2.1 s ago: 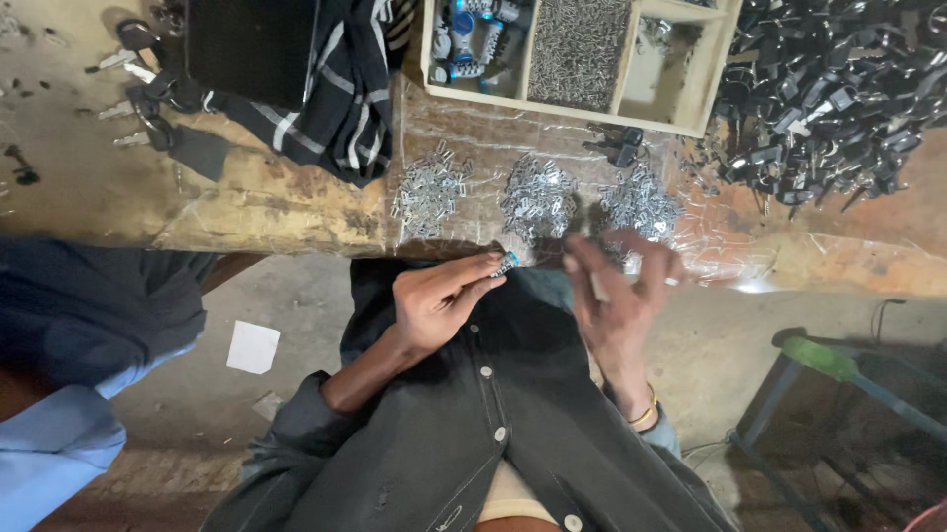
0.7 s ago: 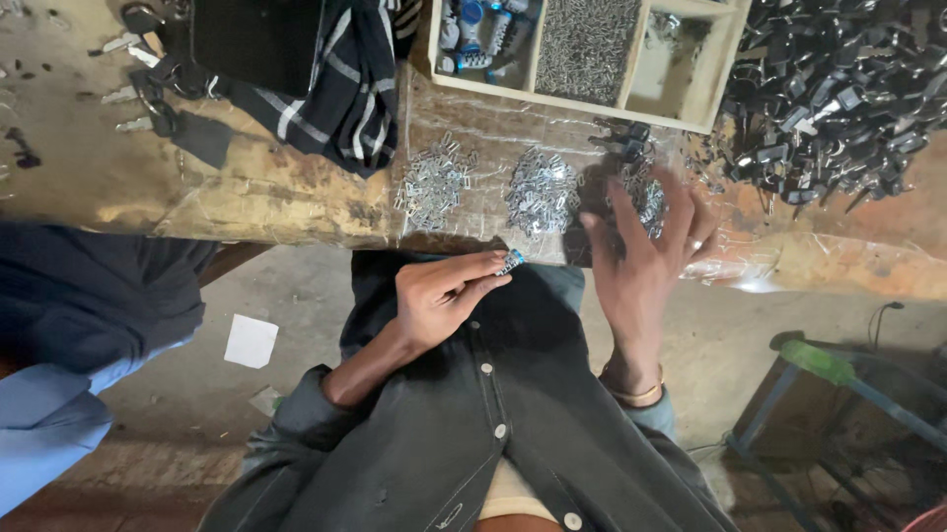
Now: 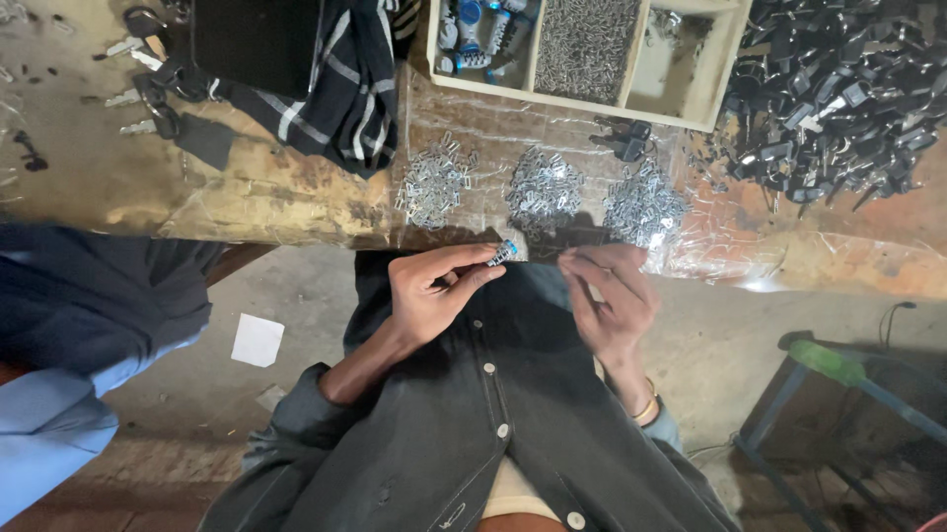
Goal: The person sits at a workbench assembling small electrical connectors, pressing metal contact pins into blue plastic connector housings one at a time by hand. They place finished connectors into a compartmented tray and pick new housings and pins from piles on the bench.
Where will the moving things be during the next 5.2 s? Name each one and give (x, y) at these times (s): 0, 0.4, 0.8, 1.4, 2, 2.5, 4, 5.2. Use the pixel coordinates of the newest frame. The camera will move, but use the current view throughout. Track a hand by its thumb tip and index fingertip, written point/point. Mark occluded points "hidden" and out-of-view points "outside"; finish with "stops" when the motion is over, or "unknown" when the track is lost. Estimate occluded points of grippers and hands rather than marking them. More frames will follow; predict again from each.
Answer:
blue-tipped metal cylinder housing: (503, 253) (509, 253) (513, 257) (503, 253) (502, 254) (511, 272) (453, 235) (507, 270)
left hand: (493, 270)/(487, 251) (497, 271)/(495, 248) (497, 278)/(500, 261) (483, 270)/(488, 252) (487, 270)/(490, 250) (495, 287)/(495, 271) (434, 255)/(436, 240) (492, 289)/(490, 270)
right hand: (564, 265)/(569, 257) (526, 265)/(542, 242) (518, 278)/(526, 265) (542, 266)/(551, 254) (529, 271)/(530, 254) (518, 282)/(539, 269) (483, 254)/(490, 229) (502, 285)/(514, 264)

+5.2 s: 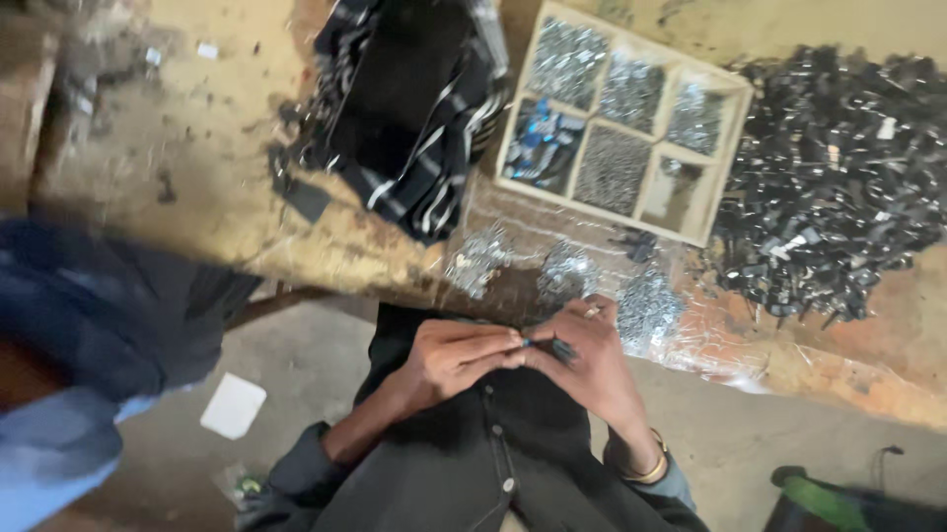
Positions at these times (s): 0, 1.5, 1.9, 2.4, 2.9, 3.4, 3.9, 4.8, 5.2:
black-headed keys on a ring: (638, 244) (538, 331) (541, 338) hidden hidden hidden hidden hidden hidden
black-headed keys on a ring: hidden hidden hidden hidden (744, 269) (676, 273) (653, 230) hidden hidden
left hand: (510, 360)/(512, 342) (508, 338)/(509, 322) (507, 342)/(509, 324) (508, 388)/(518, 359) (511, 294)/(518, 288) (549, 157)/(546, 134) (526, 143)/(556, 117) (580, 176)/(589, 153) (579, 187)/(580, 161)
right hand: (519, 358)/(532, 340) (527, 337)/(529, 323) (521, 338)/(526, 328) (744, 234)/(764, 207) (736, 258)/(751, 249) (655, 277)/(676, 259) (638, 222)/(643, 207) (612, 178)/(612, 162) (602, 180)/(604, 165)

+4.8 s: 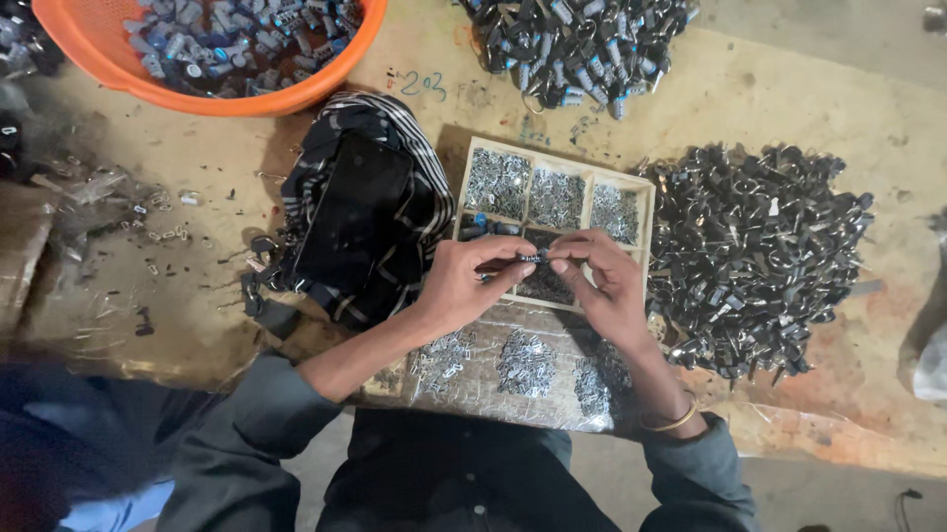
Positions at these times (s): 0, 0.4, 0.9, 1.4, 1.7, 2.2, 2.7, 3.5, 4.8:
blue-tipped metal cylinder housing: (533, 257) (528, 266) (530, 269) (538, 265) (537, 265) (534, 273) (539, 265) (532, 277) (542, 279)
left hand: (526, 269)/(531, 248) (528, 278)/(526, 255) (531, 279)/(529, 261) (529, 277)/(531, 260) (528, 279)/(527, 260) (532, 284)/(528, 265) (530, 279)/(528, 260) (534, 288)/(530, 269) (527, 284)/(537, 264)
right hand: (554, 268)/(552, 254) (546, 271)/(545, 259) (546, 271)/(545, 262) (554, 275)/(558, 265) (561, 262)/(567, 254) (544, 272)/(543, 261) (552, 276)/(559, 267) (544, 278)/(537, 268) (554, 266)/(554, 256)

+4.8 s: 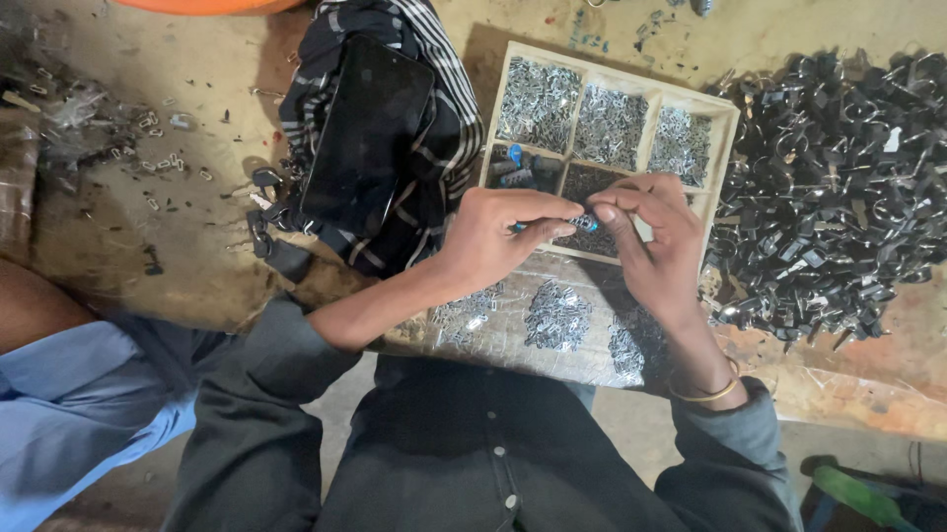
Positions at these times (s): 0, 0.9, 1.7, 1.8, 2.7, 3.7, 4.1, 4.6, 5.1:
blue-tipped metal cylinder housing: (583, 223) (584, 224) (577, 225) (577, 225) (585, 215) (577, 222) (579, 221) (583, 208) (548, 258)
left hand: (565, 228)/(578, 206) (567, 233)/(571, 213) (570, 236)/(566, 216) (572, 235)/(568, 217) (569, 229)/(570, 212) (568, 234)/(570, 215) (571, 232)/(572, 214) (570, 218)/(570, 201) (530, 268)/(524, 251)
right hand: (598, 208)/(599, 196) (598, 214)/(607, 188) (592, 221)/(621, 160) (591, 220)/(618, 162) (609, 207)/(613, 193) (594, 228)/(589, 213) (593, 224)/(589, 206) (662, 262)/(662, 247) (583, 316)/(588, 306)

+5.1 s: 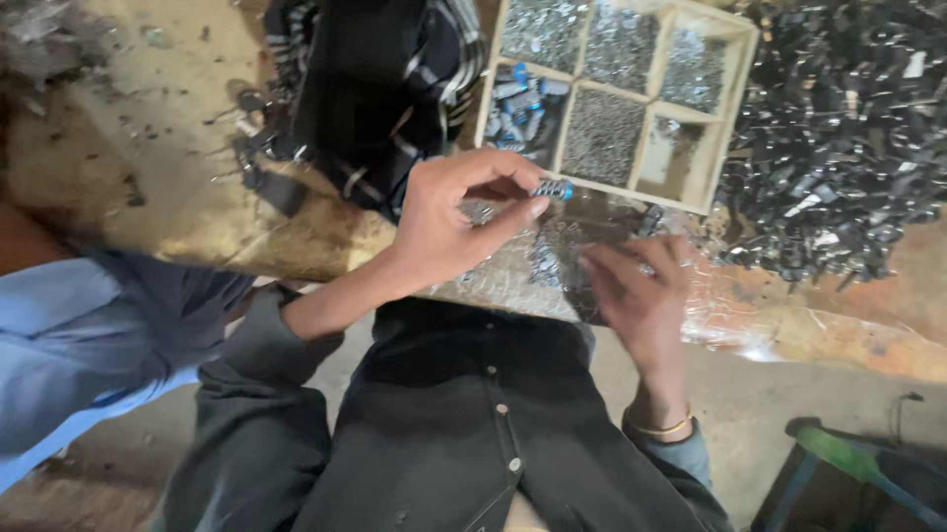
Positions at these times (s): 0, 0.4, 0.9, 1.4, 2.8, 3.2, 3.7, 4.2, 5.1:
blue-tipped metal cylinder housing: (553, 189) (465, 274) (473, 297) (475, 300) (500, 306) (512, 307) (517, 308) (503, 305) (515, 313)
left hand: (535, 201)/(529, 182) (456, 288)/(455, 260) (464, 312)/(460, 292) (467, 315)/(459, 298) (493, 320)/(489, 300) (504, 321)/(500, 301) (503, 326)/(503, 311) (490, 324)/(488, 303) (504, 332)/(502, 316)
right hand: (586, 260)/(591, 248) (498, 300)/(511, 259) (497, 311)/(521, 261) (495, 324)/(497, 280) (534, 326)/(531, 312) (533, 323)/(537, 318) (525, 323)/(543, 310) (531, 322)/(535, 305) (522, 328)/(530, 319)

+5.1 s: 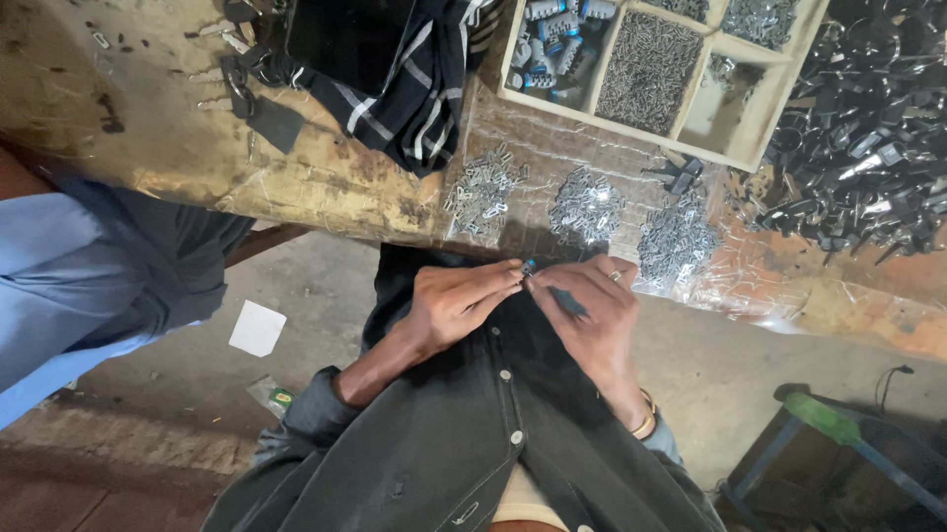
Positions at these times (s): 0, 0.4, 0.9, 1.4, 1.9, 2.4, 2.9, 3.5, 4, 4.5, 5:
right hand: (533, 286)/(543, 277) (555, 289)/(550, 276) (549, 280)/(556, 274) (539, 285)/(542, 269) (551, 281)/(556, 269) (552, 281)/(559, 277) (538, 302)/(545, 293) (596, 276)/(623, 246) (581, 287)/(628, 243) (591, 297)/(594, 291) (545, 293)/(565, 285)

